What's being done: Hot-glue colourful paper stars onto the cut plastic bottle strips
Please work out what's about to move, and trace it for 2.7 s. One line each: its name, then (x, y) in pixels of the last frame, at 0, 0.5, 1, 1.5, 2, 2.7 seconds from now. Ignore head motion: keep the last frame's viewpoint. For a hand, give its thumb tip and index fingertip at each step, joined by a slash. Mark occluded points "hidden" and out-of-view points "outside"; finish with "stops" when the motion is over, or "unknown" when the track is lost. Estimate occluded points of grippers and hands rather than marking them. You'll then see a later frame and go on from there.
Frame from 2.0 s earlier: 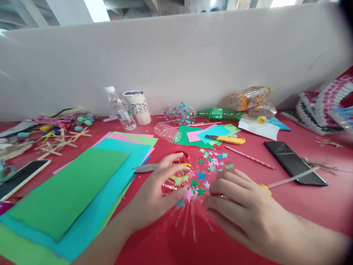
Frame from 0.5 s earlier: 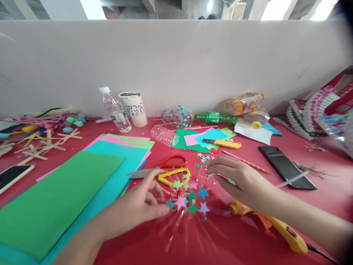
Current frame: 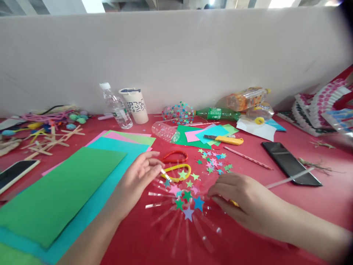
left hand: (161, 166)/(160, 156) (175, 200)/(187, 170) (178, 217)/(186, 177) (186, 205)/(193, 181) (186, 206)/(193, 187) (171, 215)/(172, 193)
right hand: (217, 194)/(210, 200) (217, 197)/(209, 198) (212, 202)/(208, 204) (202, 203)/(203, 208) (206, 205)/(209, 210) (207, 204)/(206, 213)

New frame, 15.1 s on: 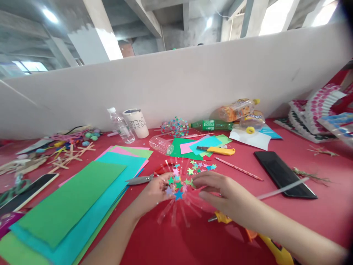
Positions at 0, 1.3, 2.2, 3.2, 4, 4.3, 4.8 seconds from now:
clear cut plastic bottle with fanned strips and paper stars: (178, 185) (170, 191) stops
left hand: (178, 193)/(178, 176) (164, 175)/(163, 174) (154, 169)/(156, 170) (157, 179)/(163, 177) (158, 179)/(165, 177) unknown
right hand: (200, 191)/(191, 190) (198, 204)/(184, 182) (203, 181)/(194, 173) (218, 162)/(216, 166) (207, 173)/(205, 168) (211, 170)/(210, 165) (211, 177)/(212, 174)

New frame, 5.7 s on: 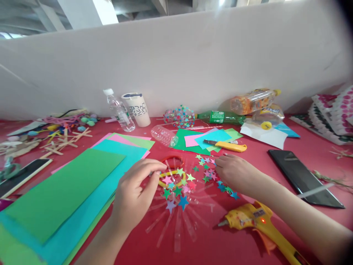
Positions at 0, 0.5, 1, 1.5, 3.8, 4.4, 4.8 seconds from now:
yellow hot glue gun: (260, 220) (260, 220) (260, 220) (264, 222) (278, 223) (280, 224) (276, 223)
small lilac paper star: hidden (216, 178) (207, 216) (149, 210) (204, 191) stops
left hand: (157, 172)/(166, 172) (179, 189)/(188, 190) (210, 229)/(218, 235) (152, 214)/(149, 232) (196, 195)/(199, 213) stops
right hand: (218, 175)/(222, 177) (218, 170)/(218, 179) (226, 230)/(209, 233) (263, 223)/(276, 233) (258, 242)/(248, 221) (258, 242)/(259, 247) (255, 243)/(257, 247)

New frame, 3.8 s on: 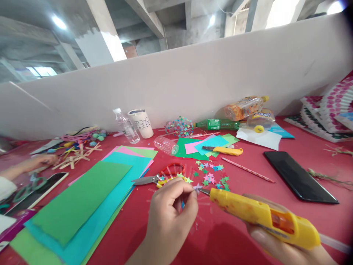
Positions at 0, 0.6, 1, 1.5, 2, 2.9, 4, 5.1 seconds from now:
clear cut plastic bottle with fanned strips and paper stars: (182, 180) (182, 180) (182, 180) (182, 180) (182, 180) (173, 196) hidden (185, 193)
yellow hot glue gun: (266, 216) (266, 216) (263, 215) (259, 219) (255, 221) (250, 231) (250, 231) hidden
small lilac paper star: (197, 188) (197, 188) (197, 188) (174, 175) (185, 195) hidden hidden hidden
left hand: (191, 193)/(194, 207) (191, 192)/(195, 206) (190, 193)/(194, 207) (171, 176)/(172, 188) (183, 193)/(181, 205) (178, 214)/(184, 196) unknown
right hand: (245, 230)/(239, 214) (241, 227)/(246, 235) (238, 228)/(245, 235) unknown

